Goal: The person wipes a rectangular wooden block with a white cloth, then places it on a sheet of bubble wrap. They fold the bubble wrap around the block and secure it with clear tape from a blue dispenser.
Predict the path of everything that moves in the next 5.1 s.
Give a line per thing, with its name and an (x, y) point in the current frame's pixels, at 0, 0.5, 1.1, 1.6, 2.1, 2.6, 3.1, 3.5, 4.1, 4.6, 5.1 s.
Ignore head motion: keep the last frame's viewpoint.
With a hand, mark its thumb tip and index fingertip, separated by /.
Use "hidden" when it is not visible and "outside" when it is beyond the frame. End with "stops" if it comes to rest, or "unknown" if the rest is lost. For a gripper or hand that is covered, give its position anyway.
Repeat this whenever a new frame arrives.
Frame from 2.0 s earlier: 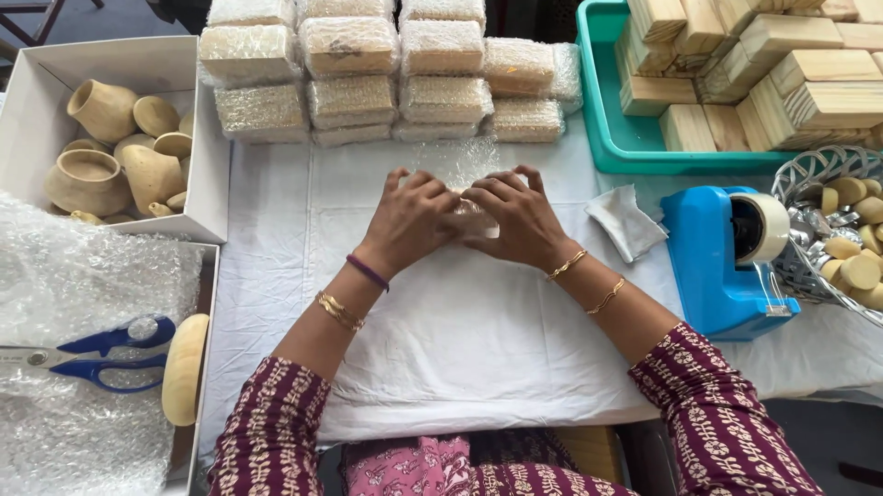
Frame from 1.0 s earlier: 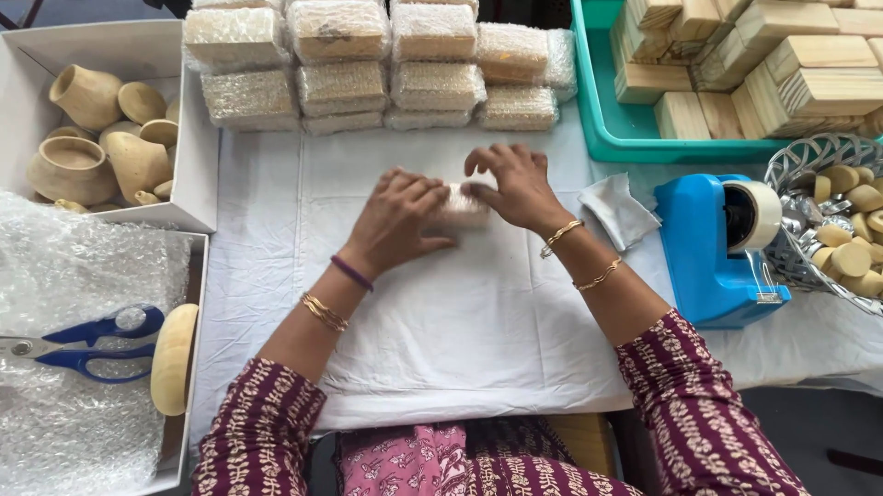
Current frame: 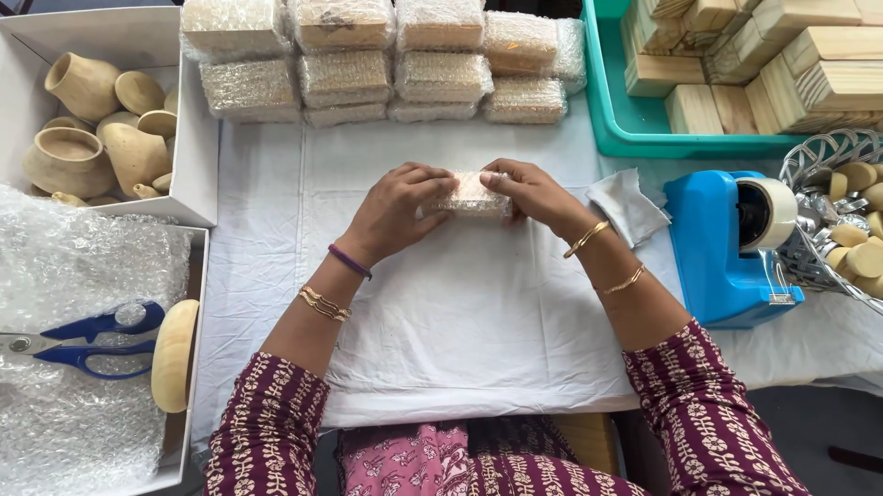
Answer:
bubble-wrapped wooden block: (466, 194) (469, 178) (465, 170) (470, 167) stops
left hand: (451, 220)/(456, 184) (460, 181)/(462, 159) (458, 195)/(464, 155) (455, 191)/(462, 160) (453, 192)/(462, 158) (457, 192)/(462, 161) (454, 195)/(463, 164) (452, 194)/(461, 163) (455, 195)/(463, 162) (455, 193)/(463, 160) (459, 195)/(457, 153)
right hand: (485, 180)/(476, 186) (483, 179)/(473, 161) (489, 163)/(484, 152) (674, 155)/(678, 162) (791, 274)/(799, 280) (751, 330)/(752, 332) (488, 145)/(517, 134) (491, 165)/(529, 170) (606, 191)/(661, 145) (792, 277)/(806, 282) (792, 317)/(792, 325)

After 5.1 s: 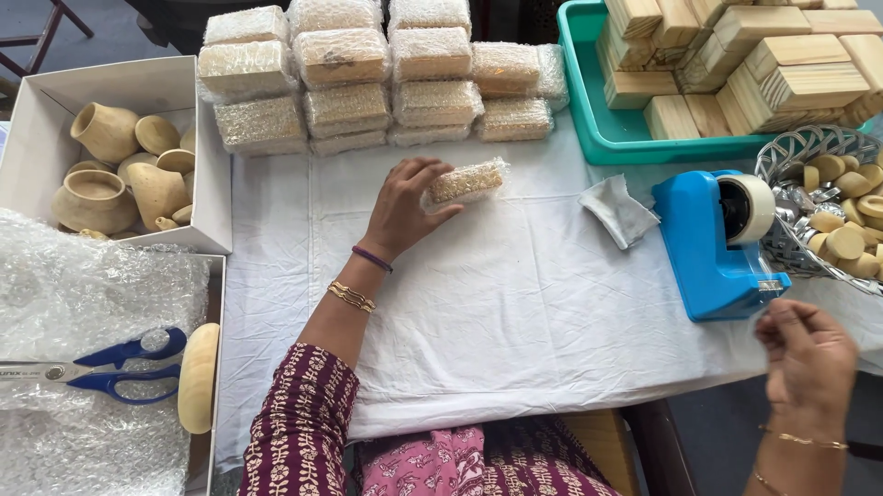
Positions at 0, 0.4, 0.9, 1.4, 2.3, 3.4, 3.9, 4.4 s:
bubble-wrapped wooden block: (466, 182) (459, 181) (459, 181) (447, 183) (489, 177) (475, 205) stops
left hand: (455, 209)/(449, 170) (443, 185)/(442, 170) (448, 191)/(436, 185) (445, 205)/(444, 186) (470, 216)/(456, 140) (463, 190)/(462, 151) (468, 190)/(466, 179) (470, 190)/(458, 180)
right hand: (778, 304)/(780, 312) (752, 313)/(756, 311) (465, 181)/(470, 183) (453, 167)/(461, 171) (472, 216)/(474, 169) (490, 197)/(480, 182) (506, 195)/(490, 170) (488, 199)/(505, 179)

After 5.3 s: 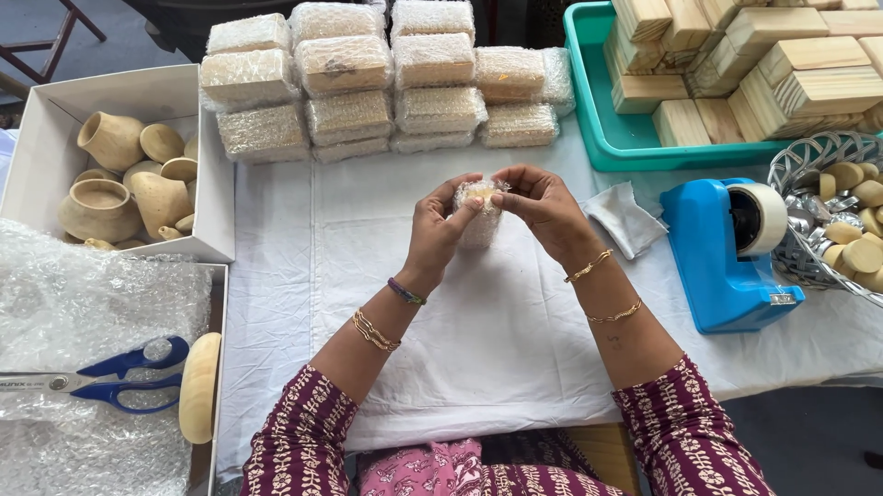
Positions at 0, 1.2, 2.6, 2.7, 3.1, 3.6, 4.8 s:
left hand: (480, 201)/(483, 179) (480, 221)/(483, 191) (472, 220)/(469, 189) (469, 216)/(468, 190) (466, 190)/(461, 189) (467, 192)/(474, 183) (481, 205)/(476, 184)
right hand: (498, 197)/(494, 180) (491, 208)/(481, 197) (478, 190)/(473, 179) (476, 194)/(472, 186) (471, 196)/(472, 190) (475, 193)/(472, 188) (792, 302)/(785, 305)

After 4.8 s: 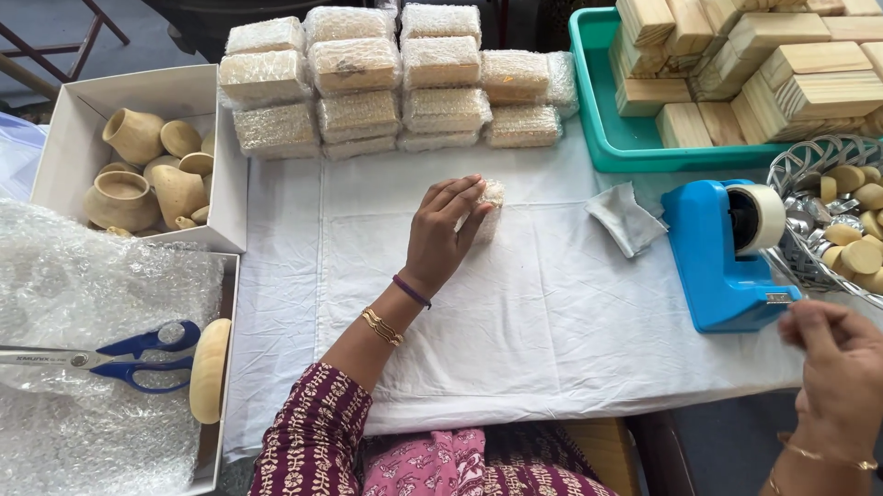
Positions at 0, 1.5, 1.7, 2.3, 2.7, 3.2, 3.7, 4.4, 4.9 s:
left hand: (488, 206)/(483, 185) (489, 214)/(472, 191) (476, 201)/(474, 197) (471, 195)/(478, 183) (460, 188)/(467, 176) (407, 176)/(430, 138) (477, 226)/(471, 174) (488, 221)/(471, 178) (419, 186)/(444, 187)
right hand: (803, 309)/(797, 311) (491, 186)/(511, 163) (492, 184)/(510, 164) (494, 208)/(525, 207) (483, 236)/(486, 202) (492, 223)/(492, 185) (492, 216)/(495, 196) (476, 229)/(482, 195) (470, 241)/(475, 197)

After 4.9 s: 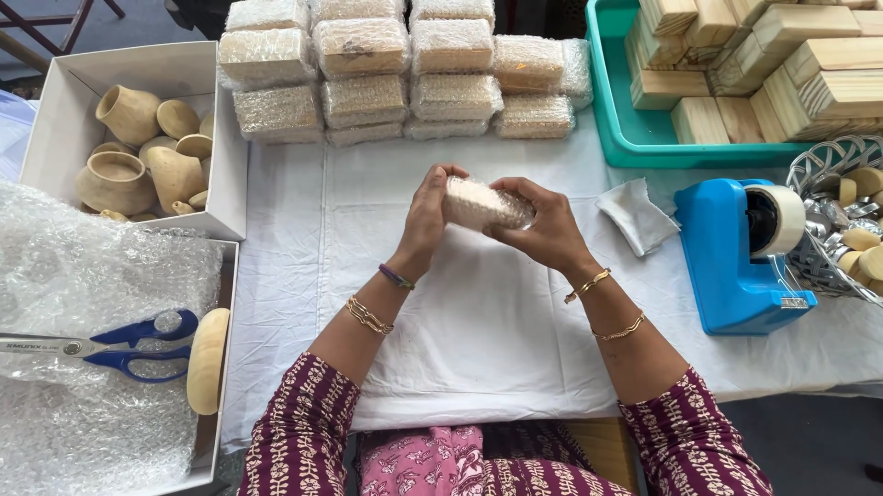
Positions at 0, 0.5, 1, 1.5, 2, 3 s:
left hand: (435, 173)/(460, 175) (464, 263)/(468, 187) (452, 183)/(436, 200) (456, 180)/(446, 194) (493, 208)/(466, 158) (473, 251)/(464, 193)
right hand: (486, 233)/(493, 187) (512, 251)/(507, 182) (498, 234)/(508, 189) (484, 240)/(505, 186) (490, 242)/(501, 189) (498, 244)/(499, 186)

